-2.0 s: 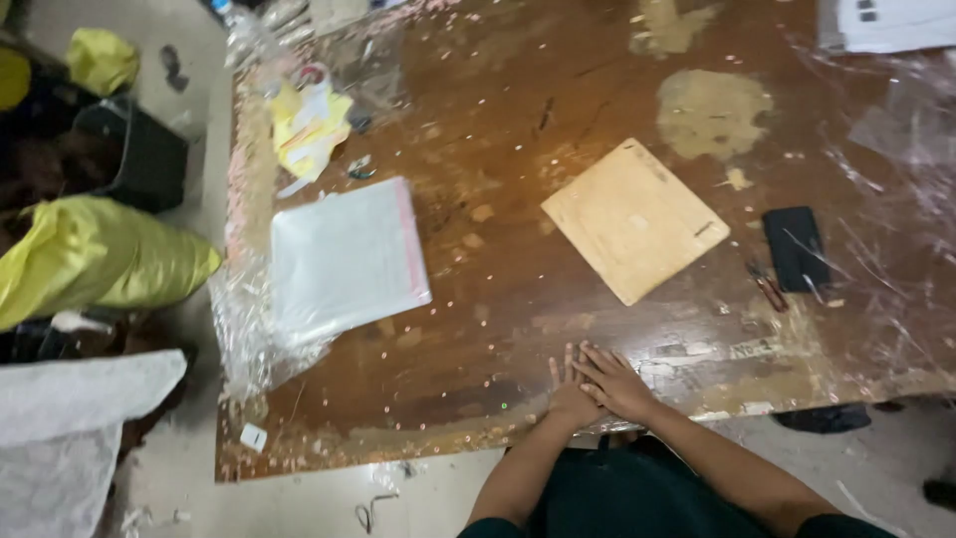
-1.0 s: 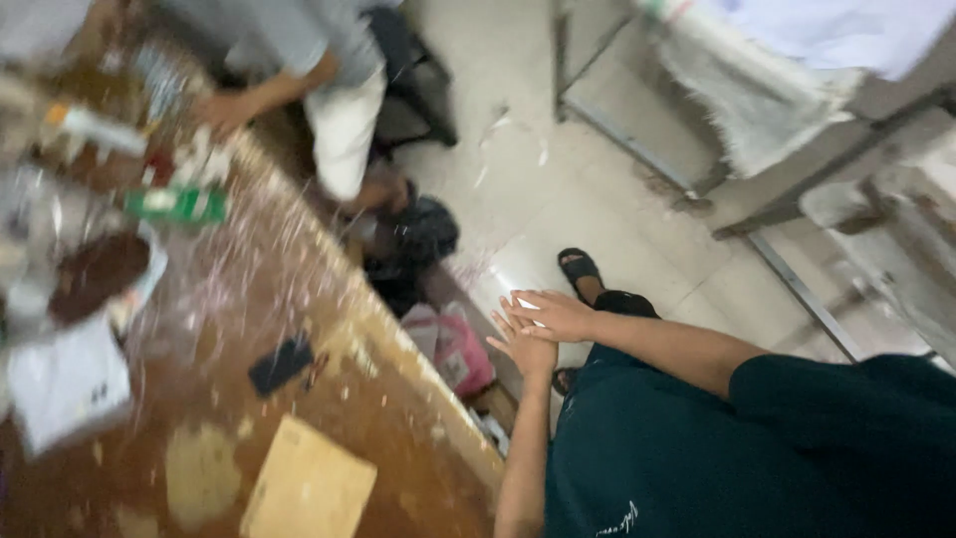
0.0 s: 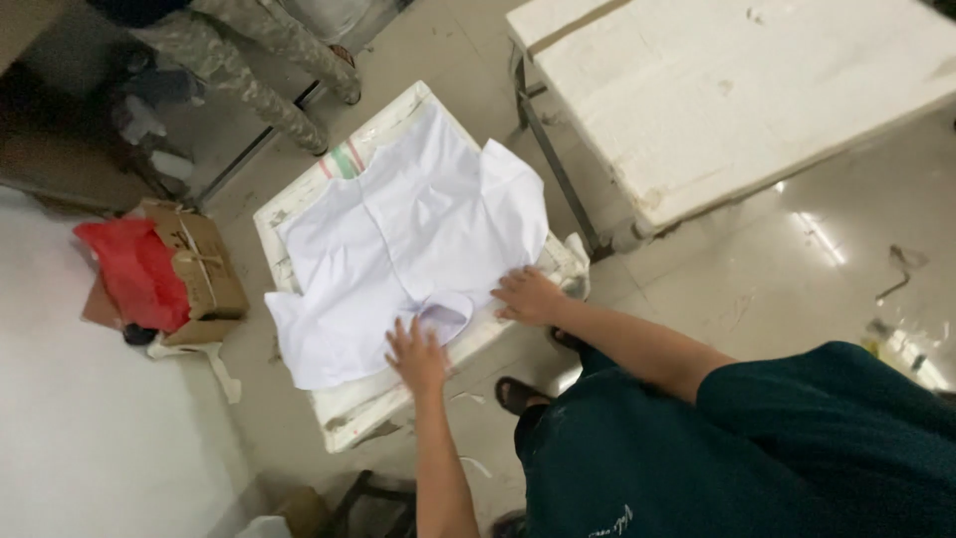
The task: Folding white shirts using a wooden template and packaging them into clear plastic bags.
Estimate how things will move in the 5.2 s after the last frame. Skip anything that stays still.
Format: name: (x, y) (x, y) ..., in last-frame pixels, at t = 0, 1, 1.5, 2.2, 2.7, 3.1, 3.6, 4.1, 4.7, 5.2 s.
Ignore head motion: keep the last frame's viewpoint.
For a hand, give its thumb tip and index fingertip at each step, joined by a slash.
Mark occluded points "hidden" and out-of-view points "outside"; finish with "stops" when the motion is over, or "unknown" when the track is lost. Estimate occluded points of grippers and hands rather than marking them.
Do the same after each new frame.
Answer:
white shirt: (406, 247) (412, 265) (431, 268) (456, 307) (574, 428) outside outside outside outside outside
left hand: (434, 336)/(416, 318) (355, 378)/(354, 371) (381, 383)/(378, 383) (447, 429)/(439, 425) outside outside outside outside outside outside
right hand: (497, 314)/(495, 292) (535, 280)/(533, 281) (559, 312)/(558, 302) (595, 320)/(597, 317) (649, 388)/(649, 374) (597, 508)/(589, 500) outside outside outside outside

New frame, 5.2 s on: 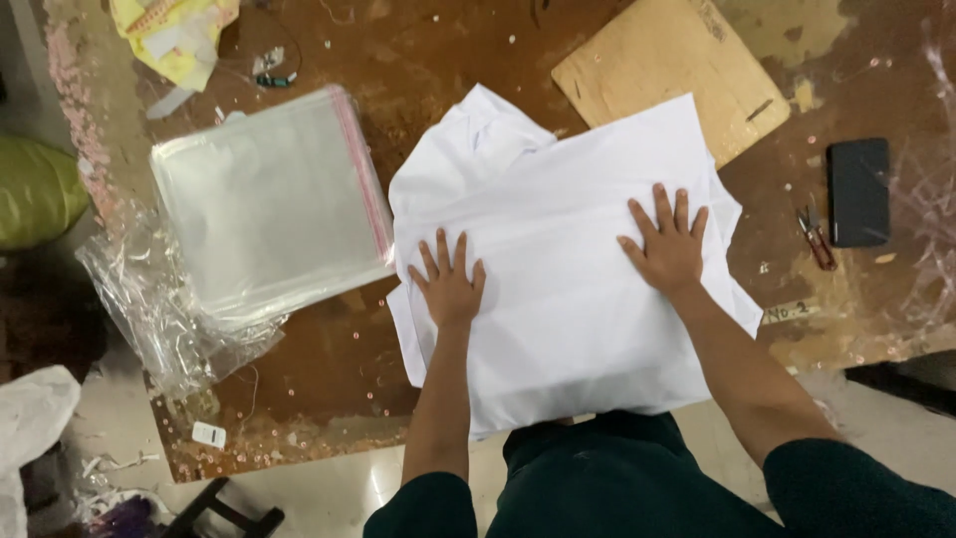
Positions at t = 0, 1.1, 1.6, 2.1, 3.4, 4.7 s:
wooden template board: (671, 78) (648, 84) (650, 41) (436, 378) (384, 466) outside
left hand: (477, 264)/(462, 235) (472, 376)/(445, 356) (466, 386)/(441, 364) (398, 448)/(370, 431) (407, 397)/(380, 377) (491, 398)/(474, 372)
right hand: (619, 238)/(631, 205) (722, 110)/(760, 90) (727, 40)/(769, 2) (475, 295)/(463, 272) (495, 431)/(492, 396) (663, 441)/(665, 431)

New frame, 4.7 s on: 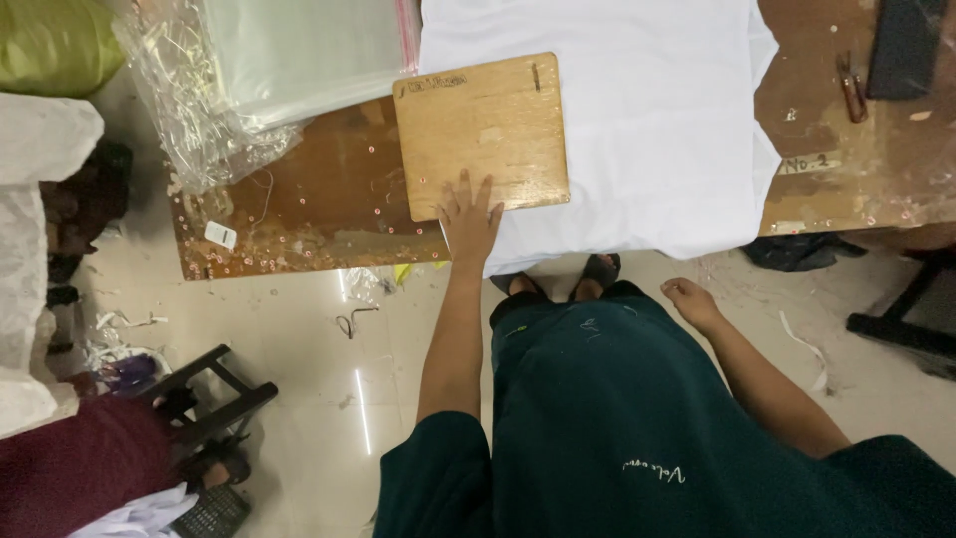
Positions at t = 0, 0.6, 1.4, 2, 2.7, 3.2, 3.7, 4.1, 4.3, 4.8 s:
white shirt: (612, 120) (609, 139) (594, 99) (598, 84) (609, 56) (593, 44) (594, 37) (591, 31) (593, 33) (594, 95)
left hand: (503, 208)/(490, 179) (482, 285)/(465, 278) (443, 153)/(441, 139) (522, 215)/(514, 181) (502, 162)/(497, 145) (480, 145)/(477, 139) (526, 132)/(525, 100) outside outside (465, 117)/(466, 104)
right hand: (663, 288)/(666, 287) (720, 237)/(676, 230) (715, 154)/(738, 145) (626, 206)/(631, 178) (583, 79)/(600, 63) (615, 104)/(599, 101) (574, 114)/(568, 93) outside outside (729, 55)/(727, 45)

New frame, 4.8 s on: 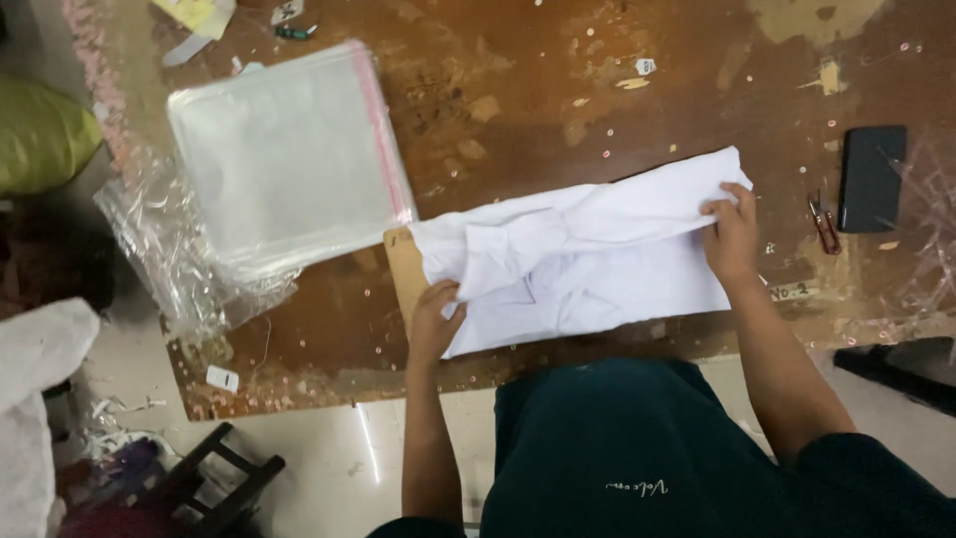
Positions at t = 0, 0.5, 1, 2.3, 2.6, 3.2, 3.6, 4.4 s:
left hand: (461, 302)/(461, 290) (464, 331)/(464, 318) (495, 252)/(473, 230) (610, 282)/(593, 254) (589, 274)/(574, 246) (594, 274)/(579, 246) (598, 274)/(582, 246) (611, 268)/(605, 251)
right hand: (709, 220)/(707, 215) (717, 248)/(715, 235) (637, 226)/(643, 193) (641, 238)/(628, 229) (616, 246)/(622, 250) (619, 257)/(611, 249) (608, 256)/(608, 260) (819, 231)/(830, 219)

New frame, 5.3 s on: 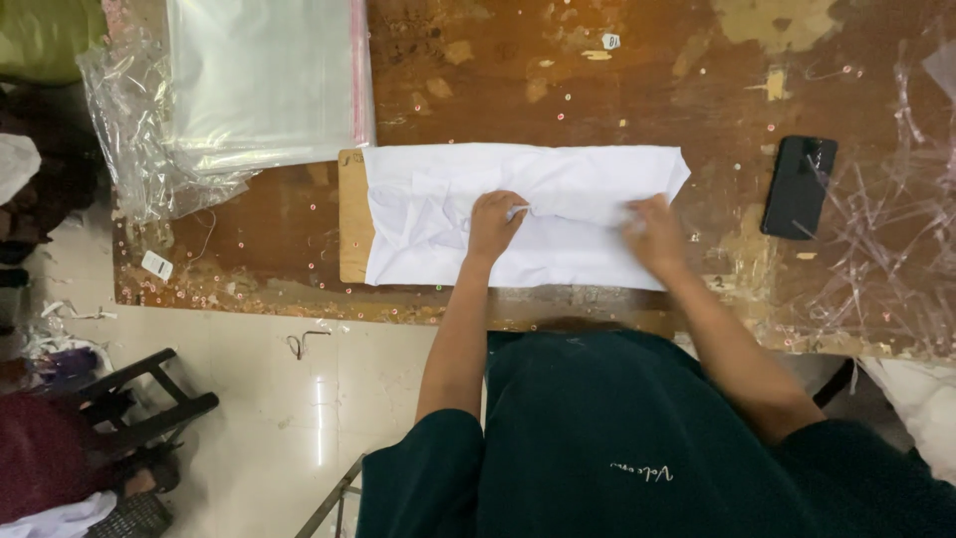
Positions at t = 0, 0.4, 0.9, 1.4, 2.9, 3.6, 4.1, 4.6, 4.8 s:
red-handled thread snips: hidden (604, 229) (608, 231) (577, 209) (541, 207) (539, 206) (536, 207) (622, 193) (710, 206)
left hand: (524, 214)/(526, 208) (520, 216)/(526, 211) (539, 214)/(534, 213) (519, 199)/(516, 205) (520, 193)/(524, 196) (522, 194)/(523, 197) (523, 196)/(524, 198) (449, 223)/(448, 215) (366, 312)/(346, 308)
right hand: (627, 229)/(630, 212) (613, 236)/(616, 234) (607, 240)/(613, 233) (574, 211)/(577, 212) (533, 210)/(542, 210) (531, 210)/(538, 210) (529, 211)/(535, 211) (617, 199)/(623, 191) (699, 202)/(712, 206)

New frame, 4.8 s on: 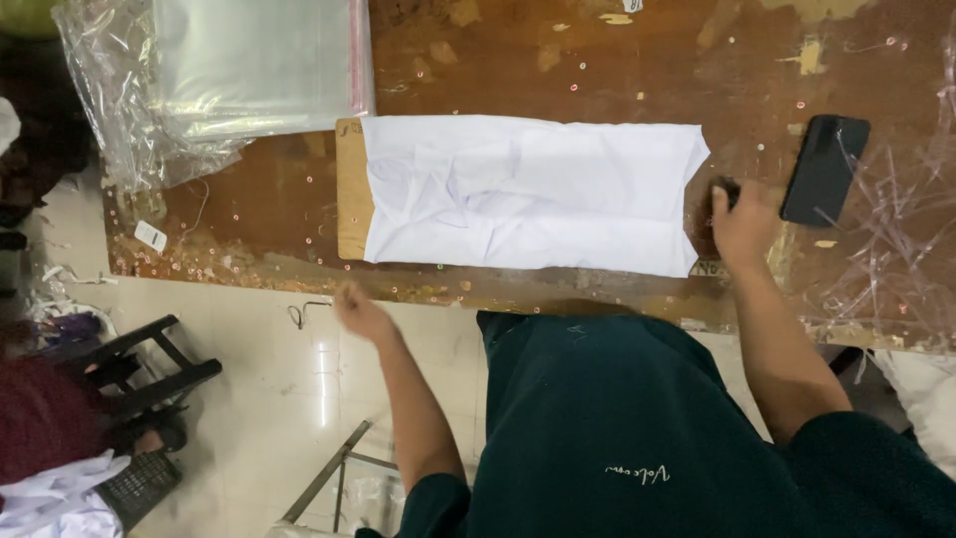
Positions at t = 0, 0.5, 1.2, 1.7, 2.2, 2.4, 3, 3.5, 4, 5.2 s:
white shirt: (530, 194) (517, 195) (441, 185) (422, 196) (427, 202) (396, 173) (472, 177) (471, 165) (468, 166) (506, 206)
wooden template board: (353, 188) (353, 188) (353, 188) (344, 187) (347, 180) (376, 168) (524, 257) (527, 243) (529, 234) (666, 139)
red-handled thread snips: (727, 191) (764, 189) stops
left hand: (365, 293)/(345, 289) (580, 285)/(596, 258) (465, 259)/(474, 254) (378, 259)/(384, 254) (354, 248)/(346, 257) (324, 258)/(315, 267) (441, 276)/(425, 258) (450, 241)/(446, 242) (382, 173)/(367, 155) (498, 160)/(504, 133)
right hand: (717, 188)/(731, 193) (663, 154)/(681, 123) (441, 103)/(440, 99) (381, 128)/(372, 114) (410, 145)/(423, 130) (435, 123)/(436, 105) (548, 175)/(557, 163) (545, 143)/(555, 137) (552, 235)/(557, 236) (706, 218)/(705, 209)

